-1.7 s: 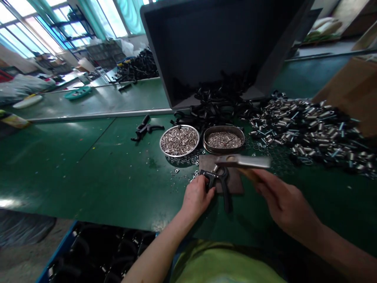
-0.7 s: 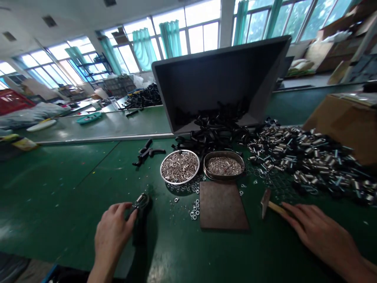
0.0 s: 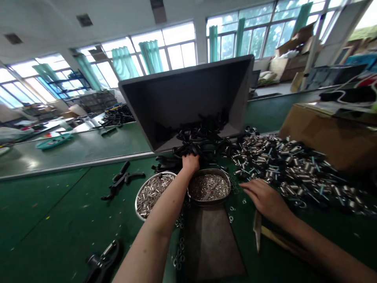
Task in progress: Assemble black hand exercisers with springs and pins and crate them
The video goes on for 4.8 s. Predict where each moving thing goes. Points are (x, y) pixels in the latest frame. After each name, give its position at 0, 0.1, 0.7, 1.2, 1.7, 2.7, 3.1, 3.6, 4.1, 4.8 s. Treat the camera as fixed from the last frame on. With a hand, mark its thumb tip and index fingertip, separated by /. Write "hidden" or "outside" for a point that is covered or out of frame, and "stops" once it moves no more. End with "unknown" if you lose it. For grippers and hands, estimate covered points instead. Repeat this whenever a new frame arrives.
black slotted exerciser handle: (190, 153) (192, 152) (134, 214) (153, 249) (151, 262) outside outside outside outside outside
silver coil spring: hidden hidden (238, 169) (233, 240) (230, 266) (216, 278) (225, 257) (217, 273) outside (223, 258)
small metal nut: hidden hidden hidden hidden (175, 262) (193, 269) (202, 273) (198, 272) outside hidden
left hand: (197, 164)/(200, 159) (199, 163)/(201, 159) (141, 215)/(138, 208) (153, 249)/(155, 249) (171, 253)/(168, 250) outside/(213, 278) outside/(201, 268) (197, 274)/(196, 263) outside outside/(206, 277)
right hand: (247, 188)/(240, 187) (247, 178)/(241, 177) (236, 172)/(238, 172) (228, 246)/(228, 234) (226, 266)/(224, 255) (211, 281)/(209, 267) (221, 261)/(221, 247) (212, 277)/(213, 260) outside/(208, 274) (220, 267)/(222, 245)

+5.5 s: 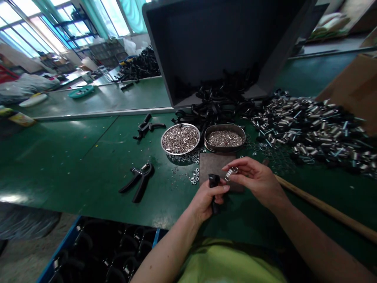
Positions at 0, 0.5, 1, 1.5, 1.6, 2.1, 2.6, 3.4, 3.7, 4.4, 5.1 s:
black slotted exerciser handle: (214, 190) (234, 166) hidden hidden hidden (216, 181) (213, 181) (222, 191) (225, 190) (221, 187) (226, 184)
silver coil spring: (230, 173) (264, 158) (266, 158) (268, 158) (269, 158) (236, 178) (233, 176) (233, 174) (235, 175) (228, 168) (231, 172)
left hand: (231, 187)/(224, 183) (227, 167)/(232, 166) (241, 162)/(242, 164) (246, 167)/(249, 167) (244, 168)/(248, 165) (233, 183)/(228, 176) (231, 184)/(224, 176) (236, 185)/(230, 183) (246, 191)/(236, 188) (225, 169)/(230, 182) (233, 176)/(229, 186)
right hand: (228, 175)/(229, 167) (262, 156)/(267, 151) (263, 157)/(267, 154) (265, 157)/(268, 153) (265, 158)/(268, 154) (235, 180)/(236, 173) (233, 175)/(235, 169) (231, 177)/(230, 168) (232, 178)/(230, 171) (250, 152)/(248, 153) (237, 162)/(232, 165)

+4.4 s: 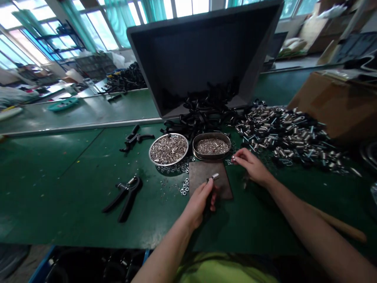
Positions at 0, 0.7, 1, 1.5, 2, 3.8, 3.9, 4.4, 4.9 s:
black slotted exerciser handle: (209, 197) (214, 192) (208, 190) (201, 194) (197, 191) (189, 183) (191, 180) (204, 188) (206, 188)
silver coil spring: (215, 176) (219, 180) (212, 178) (194, 173) (190, 172) (186, 170) (187, 165) (206, 176) (208, 176)
adjusting bolt with black knob: hidden hidden hidden (218, 176) (204, 182) (199, 182) (198, 181) hidden hidden
left hand: (212, 178)/(218, 190) (219, 184)/(218, 194) (212, 180)/(213, 192) (196, 175)/(199, 183) (195, 178)/(196, 180) (192, 179)/(184, 176) (200, 183)/(183, 176) (212, 198)/(200, 183) (212, 198)/(202, 182)
right hand: (234, 158)/(233, 159) (223, 169)/(219, 172) (238, 143)/(242, 141) (224, 173)/(221, 170) (207, 188)/(204, 188) (201, 179)/(199, 180) (199, 176)/(198, 180) (176, 149)/(175, 151) (181, 148)/(178, 146)

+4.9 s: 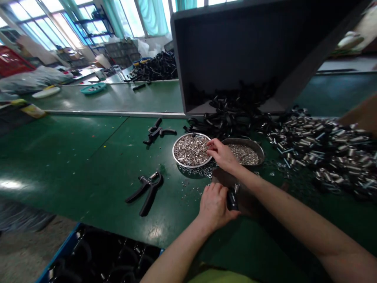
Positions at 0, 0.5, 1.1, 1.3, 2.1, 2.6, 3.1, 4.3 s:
wooden-handled hammer: (366, 254) (366, 254) (366, 254) (366, 254) (366, 254) (366, 254) (318, 220) (342, 249)
black slotted exerciser handle: (232, 200) (231, 201) (234, 202) (233, 202) (231, 209) (231, 198) (232, 199) (242, 198)
silver coil spring: (236, 188) (237, 189) (239, 189) (239, 189) (232, 184) (239, 185) (240, 191) (245, 185)
adjusting bolt with black knob: hidden hidden hidden hidden (228, 191) (231, 196) (234, 200) hidden
left hand: (239, 214)/(229, 193) (238, 214)/(229, 194) (240, 213)/(235, 189) (239, 214)/(236, 190) (221, 184)/(234, 192) (245, 211)/(236, 188) (240, 215)/(230, 194) (256, 217)/(237, 194)
right hand: (210, 152)/(205, 149) (231, 187)/(232, 192) (244, 158)/(246, 156) (241, 156)/(243, 154) (242, 193)/(242, 198) (239, 192)/(235, 191) (304, 215)/(308, 214) (269, 210)/(262, 192)

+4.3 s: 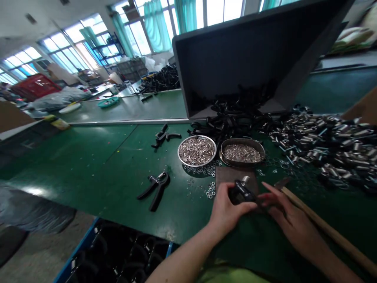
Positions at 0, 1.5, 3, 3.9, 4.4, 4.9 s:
black slotted exerciser handle: (243, 193) (247, 227) (243, 228) (243, 221) stops
black curved exerciser handle: (160, 140) (224, 213) (225, 207) (222, 213) stops
silver coil spring: (246, 180) (240, 194) (242, 197) (233, 192) stops
left hand: (255, 208)/(238, 189) (220, 181)/(228, 194) (248, 222)/(231, 187) (200, 159)/(198, 158) (197, 155)/(198, 157) (227, 195)/(225, 191)
right hand: (269, 202)/(262, 186) (246, 204)/(240, 204) (236, 201)/(236, 207) (209, 158)/(209, 159) (206, 153)/(202, 152) (232, 180)/(232, 183)

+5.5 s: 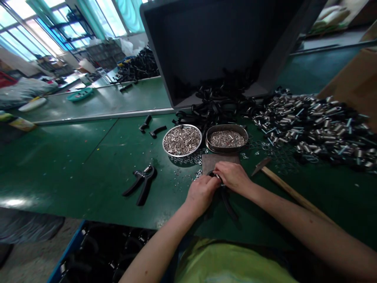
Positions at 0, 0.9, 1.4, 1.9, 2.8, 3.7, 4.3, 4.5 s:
wooden-handled hammer: (295, 194) (241, 180) (262, 198) (278, 189) hidden (268, 164) stops
black slotted exerciser handle: (227, 202) (227, 201) (226, 201) (221, 192) (211, 188) stops
black curved exerciser handle: (210, 202) (210, 188) (208, 185) (211, 181) (228, 192) stops
silver coil spring: (219, 178) (218, 177) (217, 176) (217, 171) (220, 169) stops
adjusting bolt with black knob: (229, 185) (230, 186) (228, 185) (227, 175) (211, 174) (211, 174) (211, 174) hidden
left hand: (217, 184)/(219, 184) (210, 196)/(216, 184) (210, 193)/(213, 182) (214, 190)/(215, 180) (216, 145)/(216, 144) (219, 140)/(220, 139) (212, 156)/(210, 157) (212, 169)/(211, 170)
right hand: (215, 171)/(216, 174) (247, 182)/(237, 170) (264, 199)/(255, 186) (280, 199)/(269, 183) (223, 136)/(224, 137) (225, 166)/(225, 165) stops

